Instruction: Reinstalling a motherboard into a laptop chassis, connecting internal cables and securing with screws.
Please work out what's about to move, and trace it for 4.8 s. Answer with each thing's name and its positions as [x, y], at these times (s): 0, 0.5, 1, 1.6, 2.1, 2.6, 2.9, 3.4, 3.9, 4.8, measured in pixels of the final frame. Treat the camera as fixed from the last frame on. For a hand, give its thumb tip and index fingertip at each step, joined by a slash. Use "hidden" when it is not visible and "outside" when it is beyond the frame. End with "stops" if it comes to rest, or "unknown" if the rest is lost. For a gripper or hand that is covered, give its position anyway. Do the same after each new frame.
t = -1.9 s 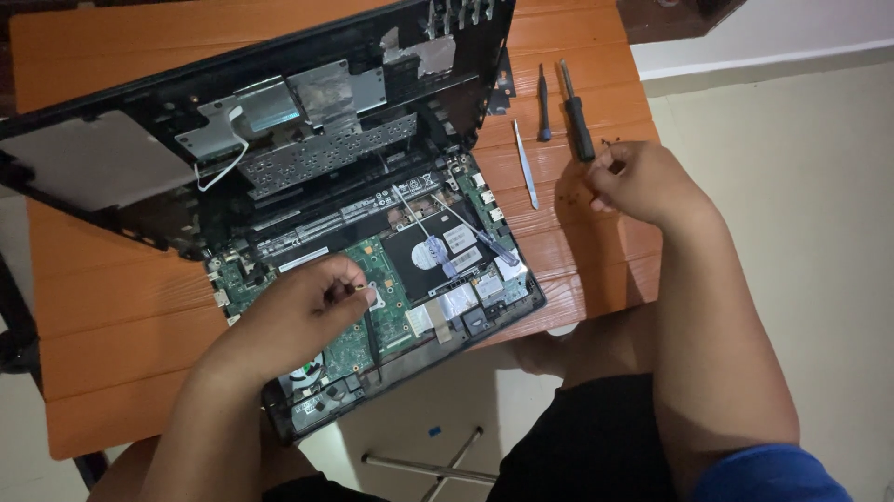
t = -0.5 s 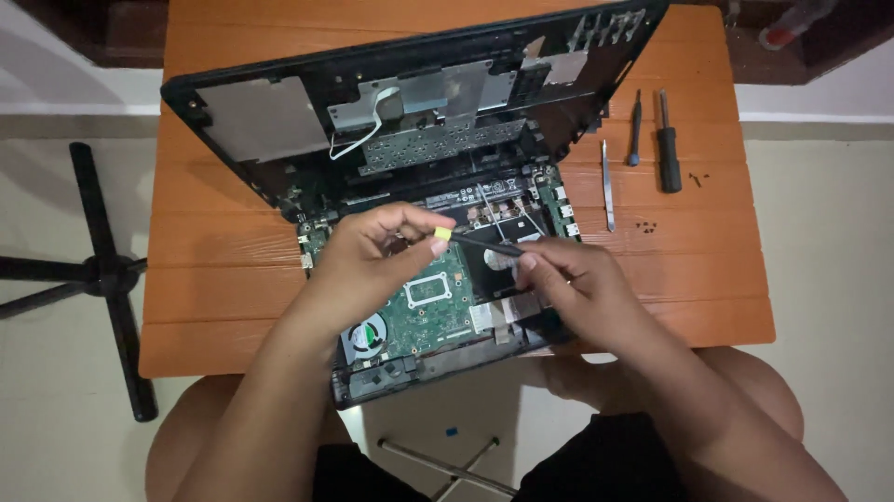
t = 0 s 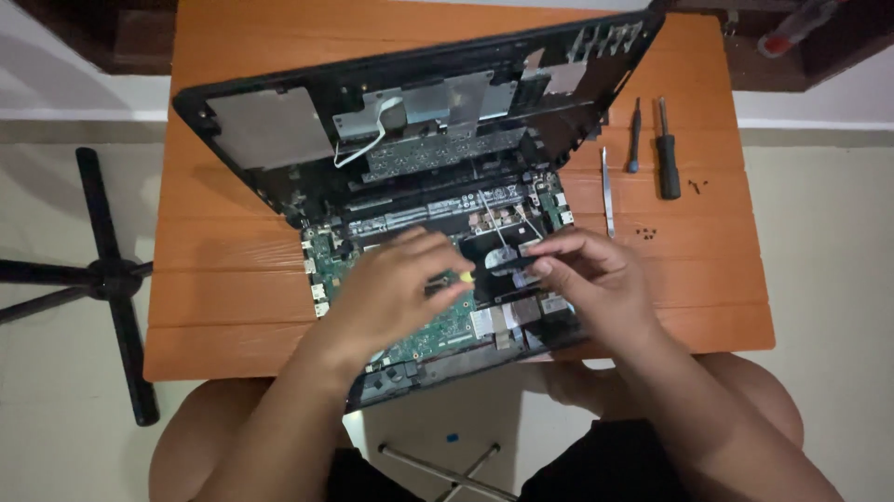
black tweezers with yellow end: [514, 265] [576, 241] [635, 229] [584, 224] [592, 203] stops
flathead screwdriver with clear purple handle: [500, 237] [500, 237] [500, 237] [500, 237] [502, 239] [483, 252] [476, 257] [577, 177] [605, 148] [572, 163]
left hand: [462, 287]/[470, 276] [482, 308]/[481, 282] [461, 298]/[463, 290] [459, 293]/[463, 287] [458, 292]/[462, 287] [442, 233]/[432, 182] [437, 234]/[437, 196] [243, 171]/[161, 149] [209, 140]/[221, 160] [364, 173]/[258, 146]
right hand: [533, 265]/[530, 250] [595, 221]/[593, 219] [634, 199]/[626, 180] [582, 216]/[584, 202] [510, 275]/[525, 270] [500, 280]/[510, 275] [499, 283]/[506, 275] [579, 218]/[590, 209] [607, 192]/[611, 182] [583, 205]/[580, 186]

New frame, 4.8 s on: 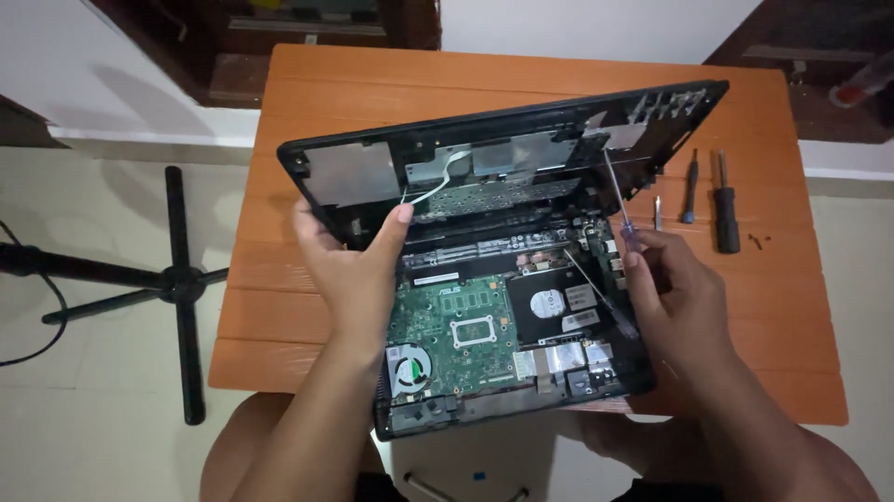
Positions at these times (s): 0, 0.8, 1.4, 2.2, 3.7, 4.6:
flathead screwdriver with clear purple handle: [623, 213] [648, 203] [651, 200] [645, 201] [631, 211] [630, 216]
left hand: [420, 212]/[328, 182] [407, 201]/[321, 184] [407, 198]/[323, 178] [403, 200]/[320, 177] [407, 198]/[317, 176] [408, 188]/[305, 183]
right hand: [632, 254]/[630, 235] [645, 252]/[651, 227] [651, 249]/[658, 216] [646, 251]/[654, 214] [640, 254]/[640, 222] [642, 261]/[640, 229]

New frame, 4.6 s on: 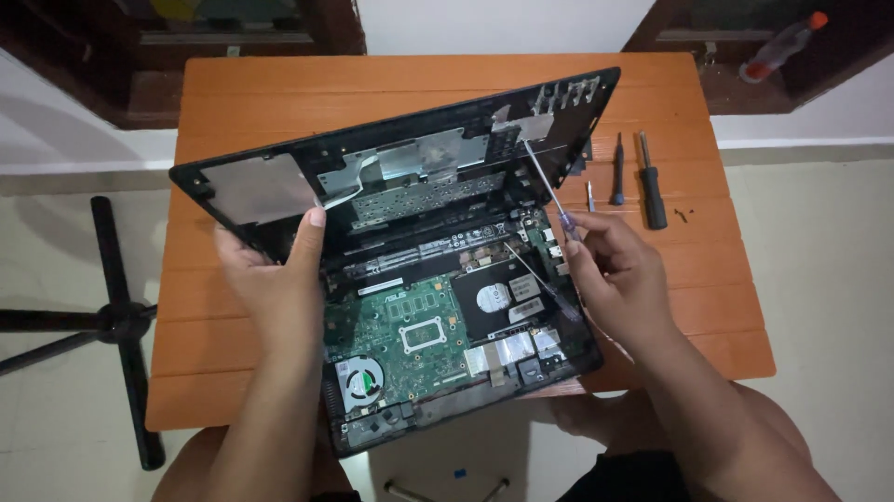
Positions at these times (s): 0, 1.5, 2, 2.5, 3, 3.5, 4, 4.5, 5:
right hand: [576, 246]/[570, 215] [585, 235]/[573, 209] [597, 234]/[573, 208] [585, 238]/[582, 204] [572, 241]/[570, 213] [574, 238]/[572, 208] [572, 239]/[570, 208] [578, 238]/[576, 207] [571, 239]/[568, 208]

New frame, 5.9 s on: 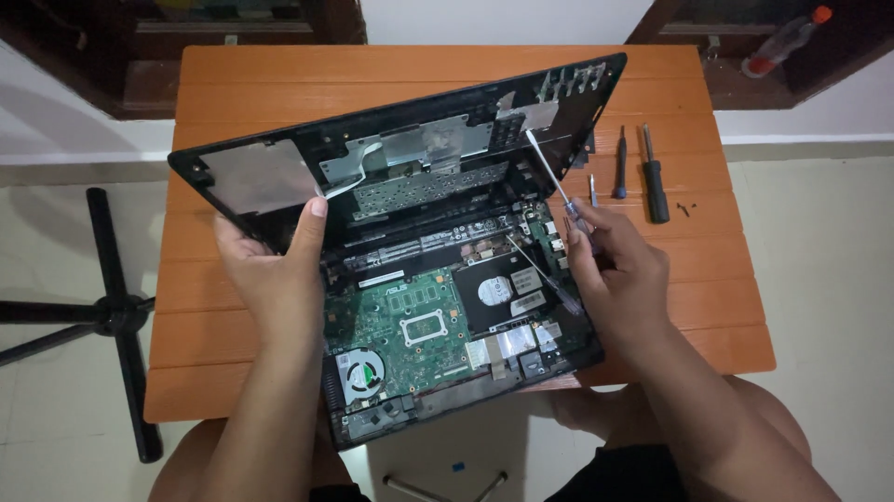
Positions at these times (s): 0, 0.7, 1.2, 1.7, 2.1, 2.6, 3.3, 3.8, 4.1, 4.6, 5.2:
flathead screwdriver with clear purple handle: [563, 195] [566, 195] [518, 249] [475, 297] [478, 302] [486, 308] [575, 272] [635, 191] [631, 210] [597, 209] [578, 217]
left hand: [334, 192]/[230, 191] [336, 191]/[225, 191] [333, 198]/[235, 186] [343, 195]/[256, 179] [312, 198]/[264, 184] [274, 262]/[171, 221] [557, 434]/[528, 421] [555, 430]/[528, 423] stops
right hand: [578, 230]/[575, 199] [583, 230]/[578, 200] [583, 239]/[576, 211] [496, 302]/[486, 285] [504, 284]/[501, 292] [493, 302]/[496, 285] [604, 275]/[586, 284] [644, 211]/[631, 188] [617, 223]/[620, 203] [595, 237]/[588, 210] [584, 249]/[579, 222]

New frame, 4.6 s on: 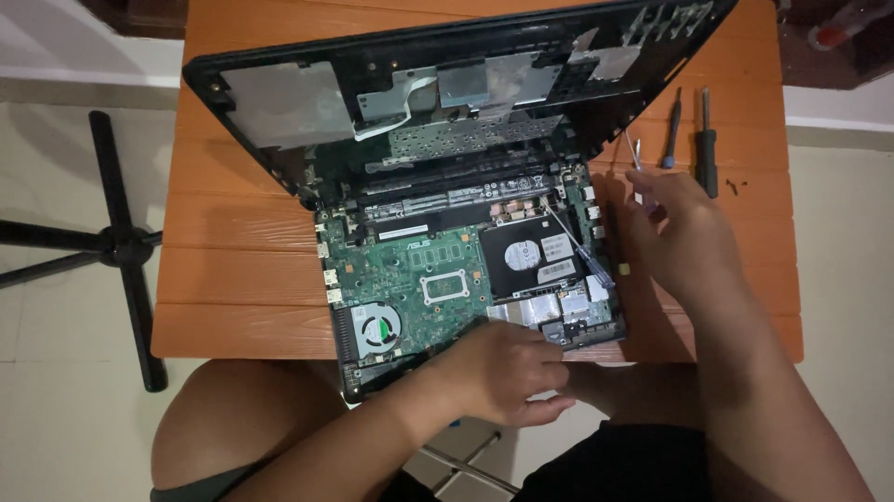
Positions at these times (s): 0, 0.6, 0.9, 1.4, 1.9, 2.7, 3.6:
black tweezers with yellow end: [615, 230] [615, 230] [615, 230] [615, 230] [613, 245] [657, 194] [643, 195]
flathead screwdriver with clear purple handle: [641, 177] [617, 184] stops
right hand: [635, 207]/[630, 177] [620, 219]/[617, 190] [624, 219]/[617, 191] [624, 259]/[615, 250] [625, 266]/[621, 271] [656, 231]/[662, 244] [581, 269]/[605, 271]

